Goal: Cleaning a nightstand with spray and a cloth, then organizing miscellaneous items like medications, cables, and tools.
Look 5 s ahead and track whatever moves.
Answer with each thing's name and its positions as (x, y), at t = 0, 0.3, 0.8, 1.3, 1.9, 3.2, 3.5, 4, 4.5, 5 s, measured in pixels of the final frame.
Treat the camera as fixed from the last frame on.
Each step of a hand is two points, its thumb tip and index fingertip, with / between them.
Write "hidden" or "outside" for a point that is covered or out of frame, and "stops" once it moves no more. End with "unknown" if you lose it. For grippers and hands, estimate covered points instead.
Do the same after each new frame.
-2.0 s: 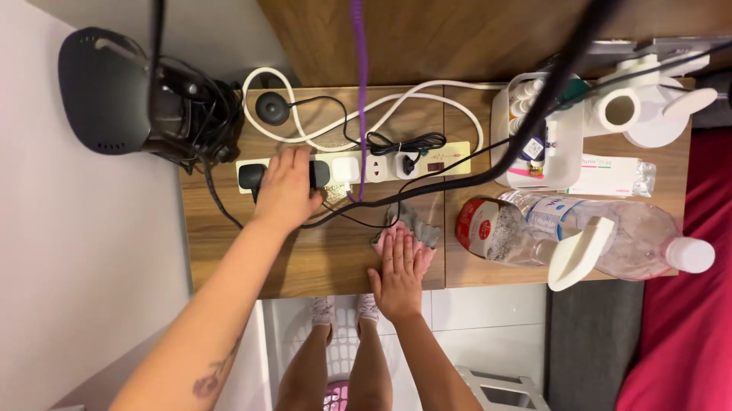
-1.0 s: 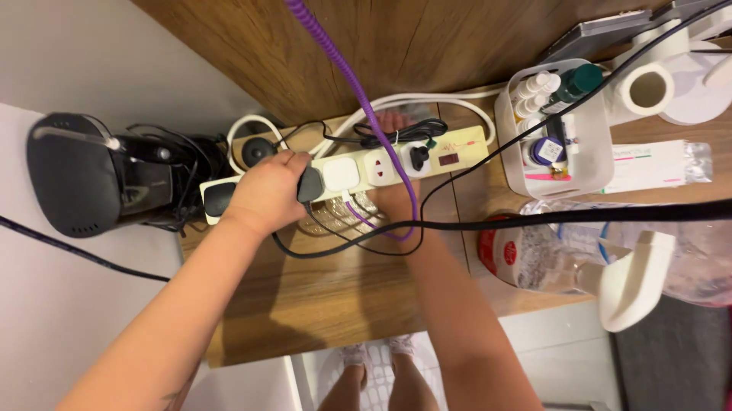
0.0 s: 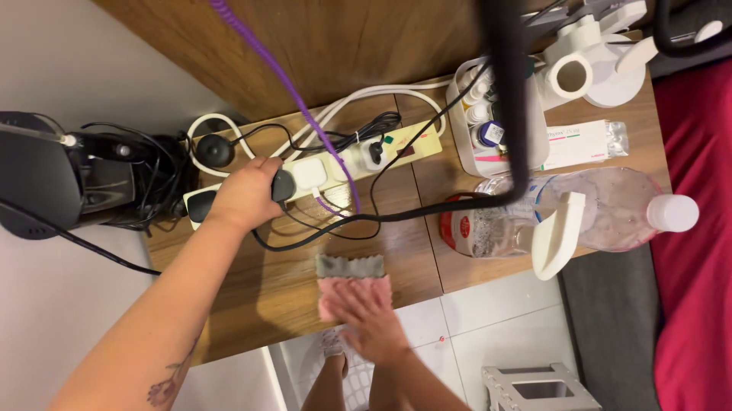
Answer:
pink and grey cloth: (353, 285) (420, 181) (387, 241) (181, 243) (269, 274) (213, 292) (208, 296) (42, 179) (133, 155) (172, 224)
white power strip with plugs: (317, 172) (317, 167) (99, 236) stops
black coffee machine: (78, 177) (78, 177) (78, 177) (78, 177) (43, 172) (115, 342) (88, 359) (106, 357) stops
left hand: (274, 208)/(279, 167) (276, 201)/(276, 162) (255, 275)/(270, 263) (146, 364)/(146, 352) (91, 183)/outside (158, 355)/(71, 389) (137, 365)/(15, 400) (152, 366)/(32, 380) (157, 375)/(49, 377) (151, 374)/(37, 379)
right hand: (336, 330)/(331, 296) (379, 204)/(408, 170) (359, 272)/(383, 233) (177, 291)/(158, 250) (291, 305)/(256, 295) (247, 309)/(209, 293) (233, 305)/(201, 290) (43, 188)/(39, 186) (138, 159)/(116, 139) (191, 227)/(176, 238)

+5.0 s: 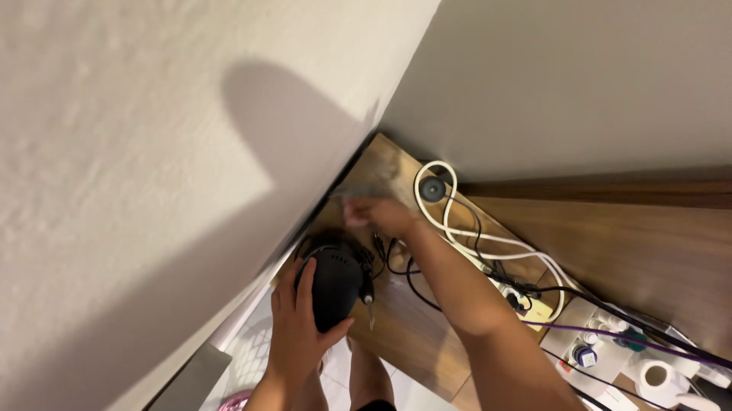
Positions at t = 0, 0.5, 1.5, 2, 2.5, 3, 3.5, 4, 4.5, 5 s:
pink and grey cloth: (360, 200) (419, 167) (437, 182) (444, 188) (423, 152) (376, 181) (346, 193) (405, 189) (394, 247) (379, 287)
black coffee machine: (333, 281) (334, 272) (333, 276) (334, 269) (338, 267) (321, 279) (329, 277) (326, 272) (353, 204) (382, 146)
left hand: (352, 316)/(310, 258) (351, 312)/(310, 255) (351, 310)/(311, 255) (353, 305)/(311, 248) (354, 302)/(313, 247) (337, 347)/(267, 292) (339, 312)/(304, 280) (347, 280)/(328, 259) (376, 228)/(359, 214) (380, 200)/(338, 163)
right hand: (369, 215)/(351, 207) (418, 188)/(416, 166) (424, 222)/(424, 221) (420, 182)/(434, 167) (403, 152)/(403, 145) (377, 205)/(366, 190) (356, 204)/(338, 194) (402, 197)/(396, 189) (403, 246)/(397, 238) (360, 319)/(367, 294)

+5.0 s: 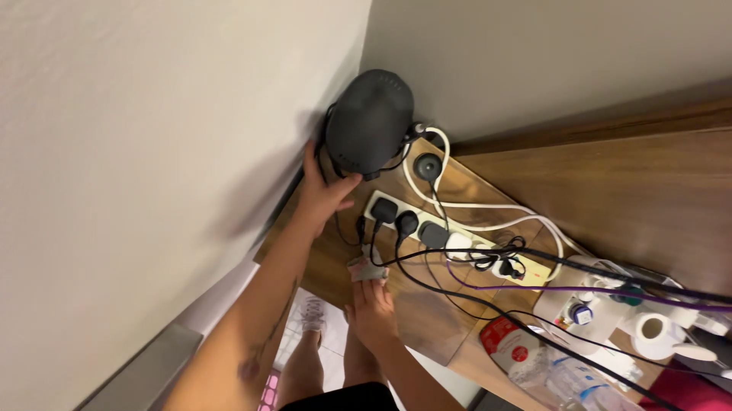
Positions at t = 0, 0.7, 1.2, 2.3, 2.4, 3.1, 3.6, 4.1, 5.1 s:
pink and grey cloth: (368, 273) (293, 225) (406, 374) outside outside (325, 42) (314, 121) (356, 65) (399, 24)
black coffee machine: (369, 123) (350, 100) stops
left hand: (362, 182)/(317, 142) (260, 316)/(264, 309) (299, 371)/(303, 363) outside outside (275, 166)/(323, 174) (267, 144)/(318, 117) (290, 116)/(309, 96) (297, 121)/(312, 106)
right hand: (348, 307)/(355, 281) (269, 270)/(270, 224) (388, 397)/(376, 369) outside outside (312, 58)/outside (317, 173)/(297, 132) (337, 110)/(356, 61) (375, 60)/(386, 11)

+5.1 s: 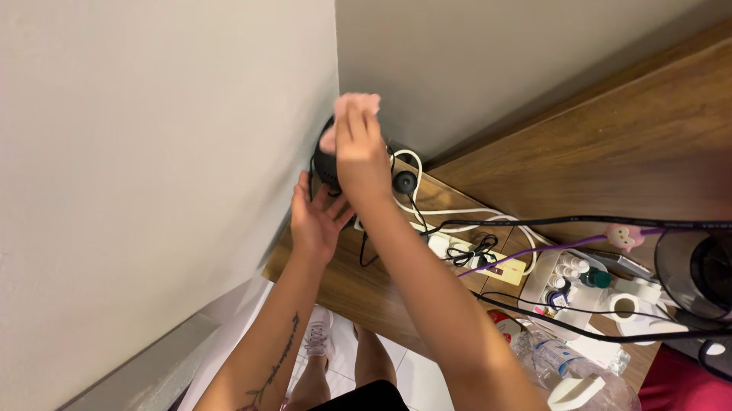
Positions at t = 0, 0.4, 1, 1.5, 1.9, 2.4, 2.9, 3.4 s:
pink and grey cloth: (352, 115) (355, 176) outside outside outside outside outside outside
clear spray bottle with red label: (528, 354) (528, 354) (528, 354) (524, 355) outside outside outside outside
left hand: (297, 189)/(307, 176) (307, 186)/(326, 168) (487, 382)/(483, 356) (539, 366)/(531, 348) outside outside outside outside
right hand: (342, 139)/(342, 110) (339, 194)/(350, 180) outside outside outside outside outside outside

